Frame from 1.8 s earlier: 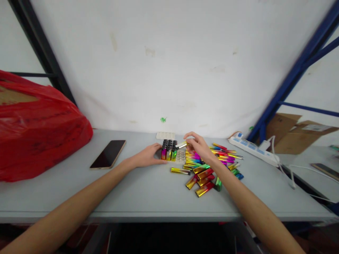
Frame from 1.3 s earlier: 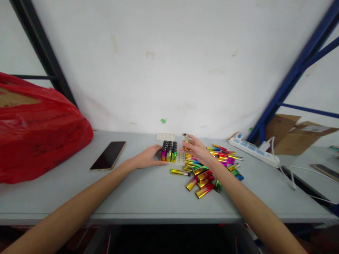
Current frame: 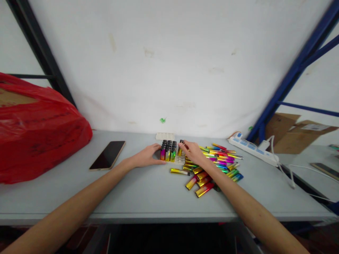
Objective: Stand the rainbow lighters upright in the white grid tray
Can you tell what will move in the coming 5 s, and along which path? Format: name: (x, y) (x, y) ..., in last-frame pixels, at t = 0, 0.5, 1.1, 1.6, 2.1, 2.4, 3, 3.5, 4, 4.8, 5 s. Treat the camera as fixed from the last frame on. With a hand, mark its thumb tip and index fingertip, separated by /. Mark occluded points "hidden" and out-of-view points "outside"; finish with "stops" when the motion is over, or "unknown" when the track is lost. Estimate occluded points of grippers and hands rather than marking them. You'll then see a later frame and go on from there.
red-gold lighter: hidden hidden (192, 150) (192, 140) (189, 140) (190, 144) (190, 144) (188, 142) (185, 146) (178, 148) (178, 148)
right hand: (178, 144)/(183, 150) (177, 150)/(180, 152) (193, 151)/(192, 153) (189, 138)/(191, 140) (183, 139)/(187, 147) (184, 141)/(190, 149) (184, 142)/(190, 150) (183, 142)/(185, 147) (180, 143)/(185, 150) (178, 150)/(181, 150) (185, 151)/(186, 150)

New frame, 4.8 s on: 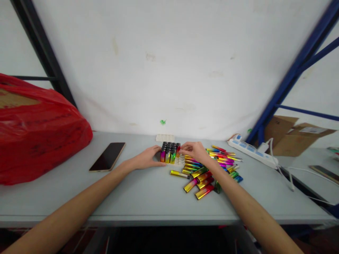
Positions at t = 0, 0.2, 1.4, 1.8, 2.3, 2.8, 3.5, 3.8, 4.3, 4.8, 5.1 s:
magenta-gold lighter: hidden (192, 157) (192, 142) (191, 145) (182, 150) (180, 152) stops
magenta-gold lighter: hidden hidden hidden hidden hidden hidden (191, 159) (191, 154) (193, 141) (190, 143) (189, 146)
right hand: (178, 151)/(181, 152) (185, 152)/(186, 152) (186, 138)/(189, 147) (185, 143)/(190, 151) (180, 147)/(185, 153) (178, 151)/(182, 153) (192, 162)/(193, 160) (192, 157)/(193, 156) (193, 136)/(192, 141) (189, 136)/(190, 148) (187, 141)/(191, 149)

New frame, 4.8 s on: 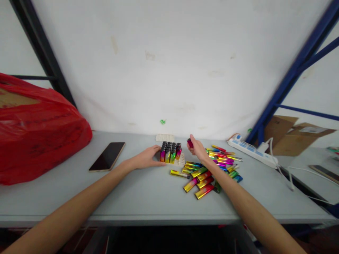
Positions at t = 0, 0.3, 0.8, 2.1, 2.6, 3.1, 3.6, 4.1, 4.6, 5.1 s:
magenta-gold lighter: (190, 143) (190, 146) (187, 143) (178, 154) (178, 154) (178, 154) (178, 154) (178, 154) hidden hidden
blue-gold lighter: hidden hidden hidden (192, 162) (193, 146) (192, 148) (192, 144) (186, 154) (178, 156) (176, 156)
right hand: (189, 136)/(190, 148) (187, 140)/(191, 149) (187, 138)/(184, 143) (195, 164)/(195, 163) (191, 144)/(192, 144) (185, 142)/(187, 147) (186, 144)/(193, 150) (181, 150)/(188, 155) (176, 158)/(184, 162) (199, 154)/(200, 153)

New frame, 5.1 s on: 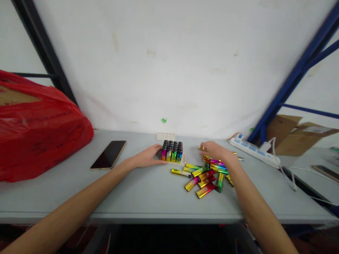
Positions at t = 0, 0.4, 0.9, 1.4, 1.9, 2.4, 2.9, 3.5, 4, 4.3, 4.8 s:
green-gold lighter: (192, 167) (192, 167) (193, 148) (190, 142) (190, 144) (184, 148) stops
silver-gold lighter: (181, 172) (181, 172) (181, 172) (181, 172) (181, 172) (181, 172) (181, 172) (181, 172) (177, 172) (175, 164) (184, 146)
right hand: (200, 153)/(201, 152) (202, 172)/(199, 167) (192, 146)/(194, 147) (185, 139)/(187, 147) (184, 143)/(189, 150) (180, 145)/(184, 152) (179, 151)/(183, 154) (194, 167)/(193, 163) (182, 177)/(184, 172) (178, 169)/(179, 166) (183, 143)/(182, 145)

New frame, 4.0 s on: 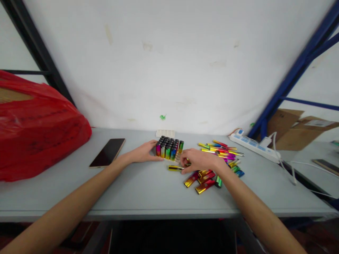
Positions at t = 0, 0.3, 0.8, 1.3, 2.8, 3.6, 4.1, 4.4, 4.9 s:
silver-gold lighter: (177, 169) (175, 161) (182, 143) (186, 144) (181, 149) stops
green-gold lighter: hidden hidden hidden hidden hidden (193, 160) (196, 158) (193, 137) (191, 138)
right hand: (182, 174)/(184, 169) (178, 166)/(178, 163) (182, 139)/(181, 141) (184, 137)/(189, 149) (178, 150)/(181, 150) (179, 151)/(188, 154) (191, 157)/(189, 155) (191, 135)/(193, 134) (187, 137)/(186, 134)

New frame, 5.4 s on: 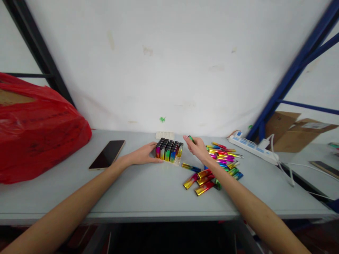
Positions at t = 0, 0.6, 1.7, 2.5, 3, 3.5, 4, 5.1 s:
green-gold lighter: (192, 140) (189, 140) (180, 152) (180, 152) (180, 152) (180, 152) (180, 152) hidden
blue-gold lighter: (191, 168) (191, 168) (191, 168) (191, 147) (190, 144) (189, 144) (187, 140) (179, 155)
right hand: (184, 136)/(190, 147) (183, 138)/(185, 146) (181, 153)/(186, 155) (186, 146)/(186, 147) (184, 140)/(190, 149) (180, 141)/(191, 150) (182, 139)/(185, 145) (181, 146)/(182, 145)

